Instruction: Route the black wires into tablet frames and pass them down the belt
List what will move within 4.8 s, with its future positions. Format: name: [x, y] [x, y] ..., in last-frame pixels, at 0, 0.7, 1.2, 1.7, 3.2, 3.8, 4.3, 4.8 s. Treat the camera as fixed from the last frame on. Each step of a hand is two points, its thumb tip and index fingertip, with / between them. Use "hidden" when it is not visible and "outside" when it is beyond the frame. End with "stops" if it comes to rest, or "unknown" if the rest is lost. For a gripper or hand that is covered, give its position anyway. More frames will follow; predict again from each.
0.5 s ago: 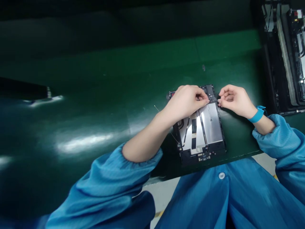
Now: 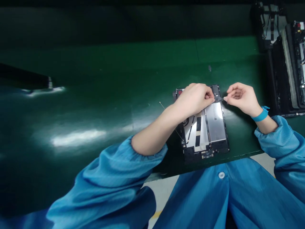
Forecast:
left hand: [211, 99]/[212, 102] [211, 95]/[212, 98] [210, 95]/[213, 99] [210, 94]/[213, 98] [167, 133]/[173, 133] [186, 138]/[178, 117] [184, 134]/[177, 117] [183, 128]/[176, 117]
right hand: [220, 101]/[227, 95] [215, 100]/[218, 94] [214, 100]/[220, 94] [216, 100]/[221, 93] [184, 133]/[178, 128] [194, 129]/[191, 134] [186, 116]/[182, 123] [185, 115]/[180, 123]

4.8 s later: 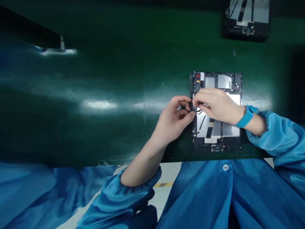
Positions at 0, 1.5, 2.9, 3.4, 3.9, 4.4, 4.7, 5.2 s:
black tablet frame with silver panel: [217, 112] [216, 115] [115, 84] [115, 84] hidden hidden hidden hidden
black tablet frame with silver panel: [247, 14] [247, 14] [247, 14] outside [230, 80] [216, 113] [218, 115] [215, 115]
left hand: [196, 115]/[190, 103] [201, 93]/[186, 87] [135, 44]/[126, 27] [189, 15]/[191, 11] [201, 107]/[189, 104] [201, 111]/[201, 108] [205, 104]/[209, 106] [182, 109]/[182, 109]
right hand: [200, 102]/[194, 110] [205, 87]/[198, 85] [223, 102]/[220, 97] [218, 98]/[217, 98] [251, 81]/[251, 73] [220, 74]/[222, 66] [213, 65]/[221, 71] [219, 83]/[214, 85]

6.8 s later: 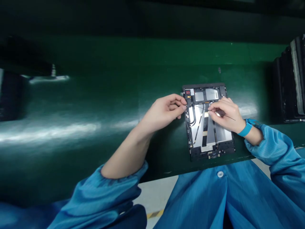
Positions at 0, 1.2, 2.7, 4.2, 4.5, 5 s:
left hand: [189, 109]/[186, 106] [190, 112]/[184, 106] [190, 112]/[185, 106] [189, 109]/[185, 105] [189, 109]/[185, 106] [186, 103]/[186, 107]

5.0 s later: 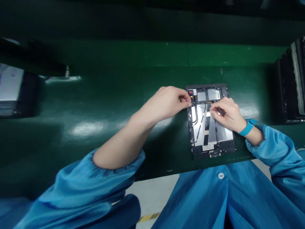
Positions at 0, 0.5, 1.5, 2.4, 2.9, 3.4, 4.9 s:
left hand: [188, 103]/[188, 107] [190, 102]/[187, 107] [204, 112]/[203, 108] [216, 104]/[217, 106] [217, 101]/[218, 104] stops
right hand: [211, 110]/[210, 112] [215, 111]/[210, 113] [221, 103]/[219, 107] [229, 102]/[230, 102] [229, 101]/[232, 101] stops

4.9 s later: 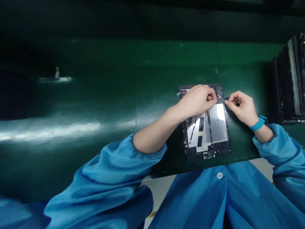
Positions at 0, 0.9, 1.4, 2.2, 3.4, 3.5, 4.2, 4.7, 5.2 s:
left hand: [213, 100]/[214, 103] [214, 100]/[214, 103] [214, 99]/[214, 103] [219, 98]/[218, 101] [215, 97]/[214, 101] [214, 97]/[214, 99] [180, 113]/[183, 113] [181, 113]/[182, 112] [186, 135]/[182, 125]
right hand: [226, 102]/[230, 103] [226, 102]/[230, 102] [226, 101]/[230, 102] [223, 96]/[227, 95] [219, 101]/[222, 96] [219, 101]/[222, 96] [195, 114]/[193, 115] [191, 118]/[187, 118] [197, 127]/[192, 130]

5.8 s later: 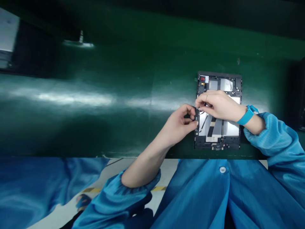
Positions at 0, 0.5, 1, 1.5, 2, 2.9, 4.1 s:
black tablet frame with silver panel: [219, 113] [219, 114] [219, 114] [218, 114] [221, 119] [218, 114] [205, 115]
left hand: [199, 124]/[192, 117] [200, 115]/[192, 111] [198, 112]/[191, 106] [198, 108]/[191, 102] [200, 109]/[193, 105] [204, 95]/[190, 87] [191, 96]/[192, 79]
right hand: [199, 106]/[197, 110] [199, 103]/[196, 108] [202, 95]/[198, 100] [200, 95]/[196, 99] [202, 97]/[199, 102] [207, 89]/[202, 85] [222, 113]/[229, 93]

